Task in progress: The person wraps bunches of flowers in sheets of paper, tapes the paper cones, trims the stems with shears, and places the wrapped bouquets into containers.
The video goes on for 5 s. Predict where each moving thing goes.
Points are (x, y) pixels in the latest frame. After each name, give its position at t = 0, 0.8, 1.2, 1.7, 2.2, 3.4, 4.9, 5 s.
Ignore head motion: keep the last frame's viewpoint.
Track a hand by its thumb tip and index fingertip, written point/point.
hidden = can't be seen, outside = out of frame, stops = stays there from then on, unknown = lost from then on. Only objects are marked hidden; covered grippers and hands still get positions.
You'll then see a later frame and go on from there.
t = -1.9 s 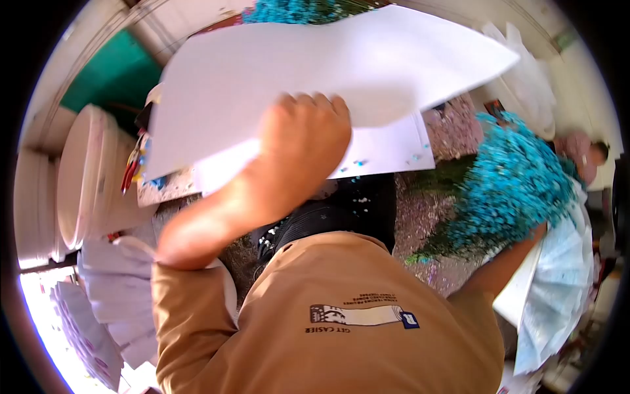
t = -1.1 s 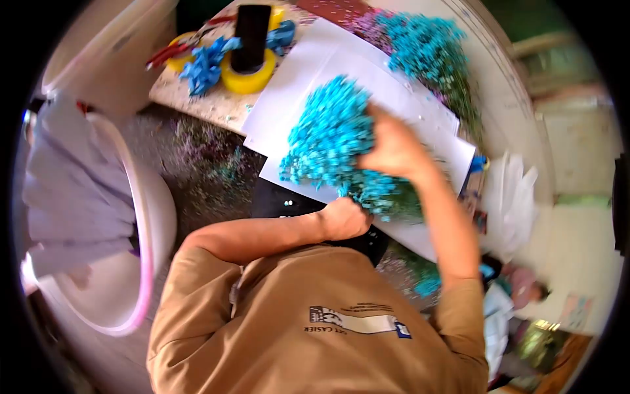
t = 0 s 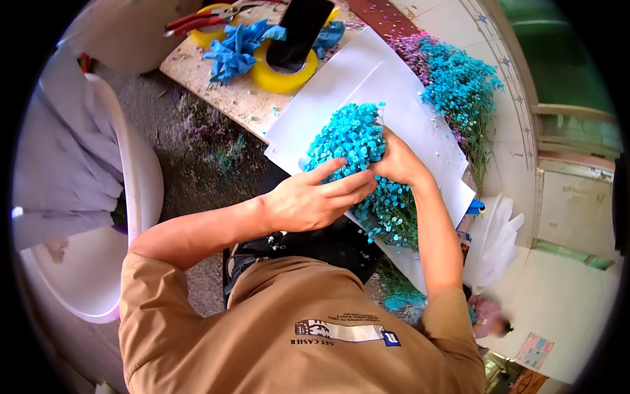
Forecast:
white wrapping paper sheet: (374, 167) (438, 223) (431, 205) (423, 201) (426, 181) (416, 229) stops
bunch of blue flowers: (359, 163) (428, 187) (418, 177) (407, 165) hidden hidden hidden hidden
left hand: (337, 207)/(357, 189) (382, 159)/(378, 153) (363, 182)/(419, 158) (368, 176)/(408, 162) (385, 158)/(388, 144) (373, 176)/(384, 152) (381, 236)/(420, 210) (381, 236)/(416, 211)
right hand: (360, 167)/(355, 131) (383, 228)/(414, 180) (400, 202)/(410, 151) (392, 224)/(414, 180) (425, 203)/(406, 175) (403, 222)/(404, 179) (405, 241)/(423, 199) (403, 239)/(422, 199)

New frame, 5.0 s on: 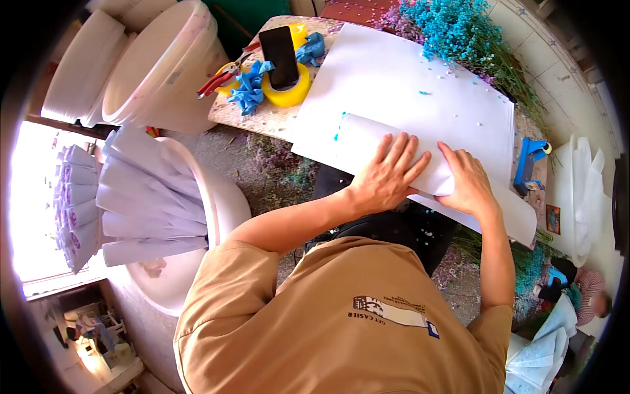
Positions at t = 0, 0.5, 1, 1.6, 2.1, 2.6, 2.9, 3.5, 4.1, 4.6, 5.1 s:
white wrapping paper sheet: (433, 172) (437, 184) (440, 175) (440, 178) (433, 175) (435, 174) (433, 175) (454, 177) (478, 189) (466, 187) (445, 178)
left hand: (412, 194)/(429, 153) (410, 201)/(431, 162) (415, 196)/(428, 154) (414, 195)/(429, 157) (413, 192)/(425, 152) (413, 191)/(423, 152) (415, 192)/(423, 150) (415, 191)/(433, 145) (406, 193)/(444, 149) (405, 190)/(440, 148) (405, 187)/(434, 144)
right hand: (444, 195)/(442, 144) (443, 217)/(452, 161) (471, 237)/(485, 216) (481, 215)/(488, 202) (482, 219)/(492, 204) (483, 220)/(493, 205) (481, 232)/(497, 211) (464, 192)/(475, 154) (550, 175)/(548, 179) (539, 199)/(544, 206) (423, 176)/(429, 189)

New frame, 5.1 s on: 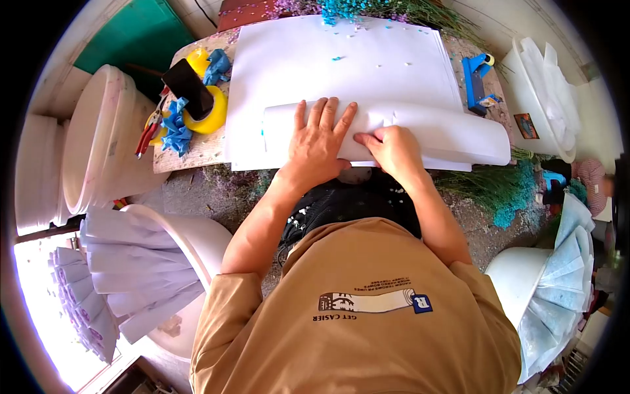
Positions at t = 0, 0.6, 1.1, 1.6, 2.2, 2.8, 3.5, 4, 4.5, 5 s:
white wrapping paper sheet: (384, 133) (421, 132) (420, 132) (385, 133) (383, 130) (398, 132) (410, 98) (414, 107) (384, 121) (402, 89)
left hand: (347, 159)/(355, 104) (354, 120)/(352, 97) (355, 121)/(353, 97) (269, 137)/(260, 133) (265, 129)/(272, 131) (343, 137)/(341, 100) (358, 104)/(366, 70) (415, 115)/(417, 90) (434, 147)/(448, 114) (443, 105)/(459, 99)
right hand: (360, 140)/(374, 150) (511, 84)/(510, 91) (501, 102)/(500, 110) (491, 102)/(491, 115) (293, 146)/(314, 132) (406, 144)/(390, 103) (435, 125)/(431, 99) (466, 138)/(467, 123) (454, 146)/(463, 126) (457, 126)/(458, 106)

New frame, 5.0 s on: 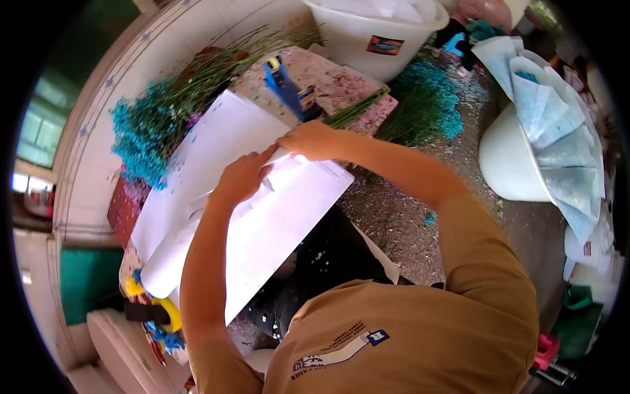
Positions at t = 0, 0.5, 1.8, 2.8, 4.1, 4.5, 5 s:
white wrapping paper sheet: (231, 202) (229, 220) (264, 178) (226, 231) (216, 241) (222, 256) (324, 266)
bunch of blue flowers: (354, 110) (358, 109) (383, 99) hidden hidden hidden (292, 236)
left hand: (268, 172)/(275, 146) (291, 190)/(298, 159) (315, 147)/(322, 142) (344, 169)/(321, 130) (175, 322)/(156, 332) (208, 307)/(201, 297) (335, 295)/(295, 245)
right hand: (302, 163)/(287, 145) (314, 167)/(296, 153) (330, 132)/(329, 133) (346, 167)/(329, 148) (273, 233)/(235, 194) (257, 257)/(224, 222) (338, 286)/(319, 220)

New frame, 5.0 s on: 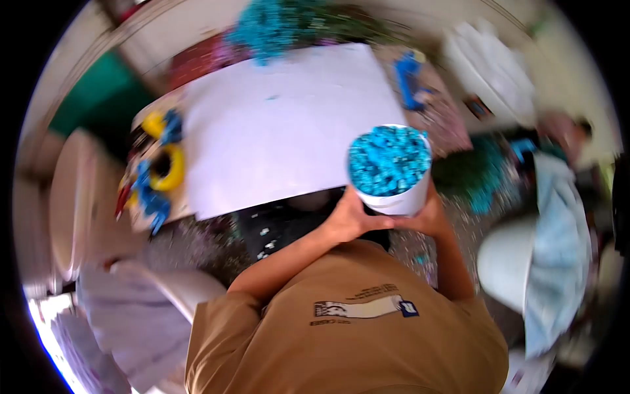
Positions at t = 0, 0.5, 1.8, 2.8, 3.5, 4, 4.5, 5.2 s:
white wrapping paper sheet: (394, 200) (397, 248) (403, 228) stops
bunch of blue flowers: (389, 161) (409, 211) (374, 215) (375, 211) (376, 208) (370, 212) (374, 213) (369, 212)
left hand: (394, 226)/(380, 171) (391, 231)/(403, 192) (377, 189)/(377, 187) (369, 203)/(371, 200) (376, 213)/(372, 210) (354, 196)/(357, 192) (362, 193)/(365, 189) (345, 184)/(350, 189)
right hand: (392, 224)/(410, 166) (397, 244)/(424, 199) (392, 242)/(407, 200) stops

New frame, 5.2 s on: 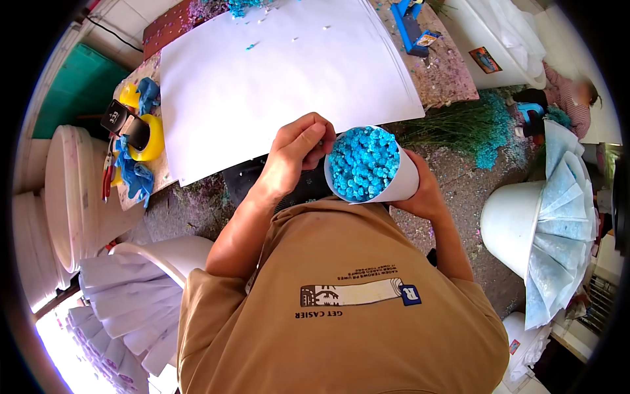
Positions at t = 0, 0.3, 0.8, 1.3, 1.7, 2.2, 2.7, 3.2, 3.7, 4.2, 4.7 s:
white wrapping paper sheet: (404, 179) (403, 179) (402, 178) (402, 179) (401, 180) (400, 180) (399, 179) (399, 180) (395, 182) (387, 163) (94, 97)
bunch of blue flowers: (363, 164) (365, 164) (364, 164) (362, 165) (361, 164) (361, 164) (364, 168) (367, 168) (360, 174) (372, 114) hidden
left hand: (328, 131)/(336, 137) (342, 151)/(344, 143) (337, 147)/(337, 139) (327, 140)/(331, 138) (316, 135)/(322, 137) (327, 138)/(326, 135) (358, 146)/(354, 144) (364, 149)/(362, 139) (353, 148)/(354, 148) (315, 209)/(313, 159) (56, 112)/(61, 67)

